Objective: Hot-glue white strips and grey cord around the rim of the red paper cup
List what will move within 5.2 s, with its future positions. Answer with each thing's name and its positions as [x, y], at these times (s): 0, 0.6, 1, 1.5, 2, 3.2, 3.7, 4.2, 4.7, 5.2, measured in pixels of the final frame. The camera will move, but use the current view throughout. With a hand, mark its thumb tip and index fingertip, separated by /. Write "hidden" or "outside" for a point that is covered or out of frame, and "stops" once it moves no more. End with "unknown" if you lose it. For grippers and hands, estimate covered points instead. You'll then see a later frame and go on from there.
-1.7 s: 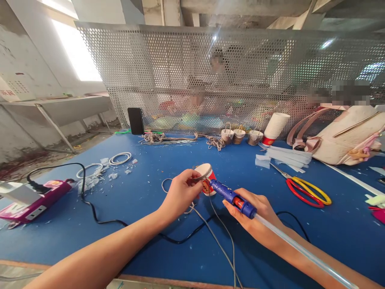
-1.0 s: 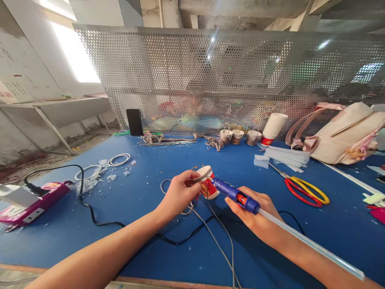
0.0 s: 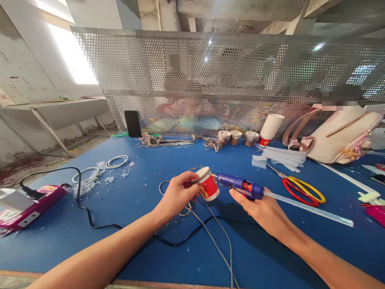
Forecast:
red paper cup: [208, 185] [208, 182] [207, 185] [205, 183] [205, 181] [209, 187] [213, 199] stops
blue hot glue gun: [238, 186] [229, 200] [239, 189] [249, 173] [233, 170] stops
grey cord: [226, 233] [226, 233] [225, 233] [225, 232] [225, 230] [244, 228] [242, 229] [240, 232] stops
left hand: [205, 189]/[208, 186] [207, 189]/[209, 185] [206, 189]/[210, 186] [204, 185]/[207, 183] [204, 185]/[206, 183] [207, 188]/[212, 191] [214, 195]/[217, 197] [214, 194]/[214, 200] stops
right hand: [238, 192]/[247, 206] [229, 206]/[233, 209] [238, 195]/[245, 207] [247, 177]/[251, 192] [236, 175]/[244, 182] [228, 187]/[225, 192] [229, 183]/[226, 187] [229, 186]/[228, 192] [228, 189]/[229, 195] [228, 190]/[229, 196]

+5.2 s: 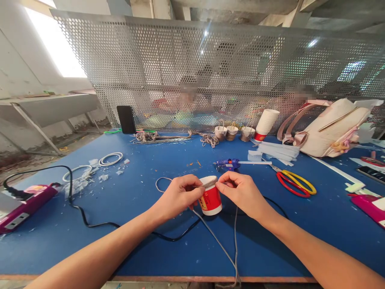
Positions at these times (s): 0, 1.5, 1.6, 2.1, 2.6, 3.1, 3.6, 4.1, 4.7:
red paper cup: [210, 197] [204, 179] [202, 179] [206, 181] [205, 178] [202, 178] [197, 175] stops
blue hot glue gun: [229, 165] [229, 165] [229, 165] [229, 165] [232, 167] [233, 164] [224, 184] [220, 187] [219, 191]
grey cord: [235, 223] [233, 231] [232, 232] [204, 222] [219, 225] [218, 227] [217, 222] stops
left hand: [210, 192]/[210, 197] [211, 189]/[215, 190] [209, 186]/[212, 189] [204, 184]/[207, 181] [203, 180]/[202, 178] stops
right hand: [225, 185]/[226, 191] [216, 190]/[215, 187] [218, 190]/[214, 181] [229, 252]/[218, 228] [242, 176]/[252, 181] [236, 175]/[230, 176] [224, 190]/[230, 198] [221, 192]/[227, 201] [220, 195]/[226, 203]

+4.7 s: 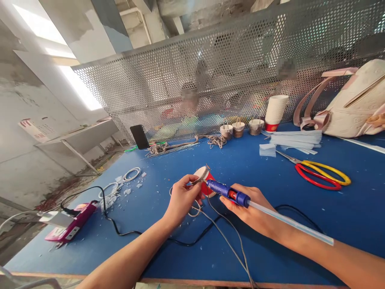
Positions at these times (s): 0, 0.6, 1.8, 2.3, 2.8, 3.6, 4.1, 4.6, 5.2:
blue hot glue gun: [229, 193] [229, 195] [233, 187] [234, 185] [229, 193] [239, 167] [244, 165] stops
right hand: [230, 197]/[238, 206] [231, 198]/[239, 205] [232, 192]/[238, 201] [233, 190]/[236, 200] [229, 198]/[237, 207] [240, 172]/[248, 176] [214, 195]/[221, 193] [219, 189]/[220, 188] [218, 184]/[219, 189]

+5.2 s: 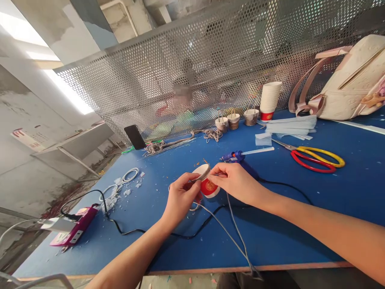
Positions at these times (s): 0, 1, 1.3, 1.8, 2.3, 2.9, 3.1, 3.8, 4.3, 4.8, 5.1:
red paper cup: [207, 181] [210, 185] [209, 185] [209, 185] [209, 186] [209, 186] [209, 186] [204, 176] [199, 171] [200, 172] [203, 175]
grey cord: [233, 221] [237, 218] [238, 218] [239, 217] [239, 217] [239, 218] [239, 218] [235, 222] [209, 213] [217, 218] [216, 217]
left hand: [208, 182]/[210, 182] [210, 183]/[212, 181] [210, 182]/[212, 181] [208, 181]/[211, 181] [206, 181]/[211, 182] [207, 183]/[210, 186] [207, 183]/[209, 192] [209, 187]/[216, 182] [201, 176]/[202, 177] stops
right hand: [215, 178]/[216, 183] [216, 176]/[219, 181] [217, 176]/[219, 180] [218, 176]/[221, 180] [218, 175]/[221, 179] [218, 177]/[217, 173] [219, 178]/[214, 174] [215, 183]/[214, 186] [213, 209]/[209, 211] [253, 169]/[264, 177] [240, 167]/[241, 166]

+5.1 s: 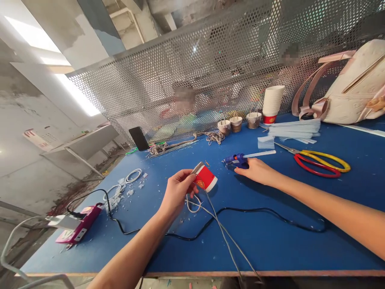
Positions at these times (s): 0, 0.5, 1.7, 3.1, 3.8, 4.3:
blue hot glue gun: [237, 162] [235, 177] [232, 182] [236, 177] [234, 184] [235, 179]
left hand: [205, 176]/[205, 176] [207, 180]/[208, 178] [211, 181]/[210, 181] [207, 183]/[206, 181] stops
right hand: [242, 170]/[243, 169] [238, 186]/[246, 195] [234, 187]/[242, 197] [235, 184]/[243, 195] [235, 191]/[245, 200] [236, 186]/[244, 196]

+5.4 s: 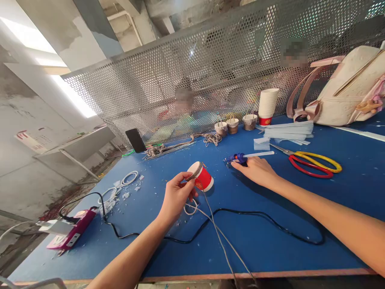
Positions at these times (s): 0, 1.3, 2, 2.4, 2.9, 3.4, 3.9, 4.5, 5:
red paper cup: [202, 177] [209, 191] [210, 193] [210, 193] [210, 194] [210, 194] [209, 192] stops
grey cord: [214, 222] [240, 230] [241, 229] [242, 229] [241, 228] [242, 227] [241, 228] [241, 232] [241, 232]
left hand: [204, 181]/[204, 180] [210, 191]/[213, 190] [209, 190]/[210, 192] [209, 190]/[210, 191] [209, 189]/[210, 191] [209, 188]/[209, 192] [205, 190]/[212, 186] [206, 191]/[214, 186] [205, 190]/[208, 190]
right hand: [239, 163]/[246, 170] [220, 183]/[221, 190] [221, 183]/[224, 188] [222, 182]/[224, 187] [221, 182]/[223, 186] [222, 181]/[222, 182] [221, 187]/[218, 185] [217, 188]/[209, 186] [222, 187]/[222, 192]

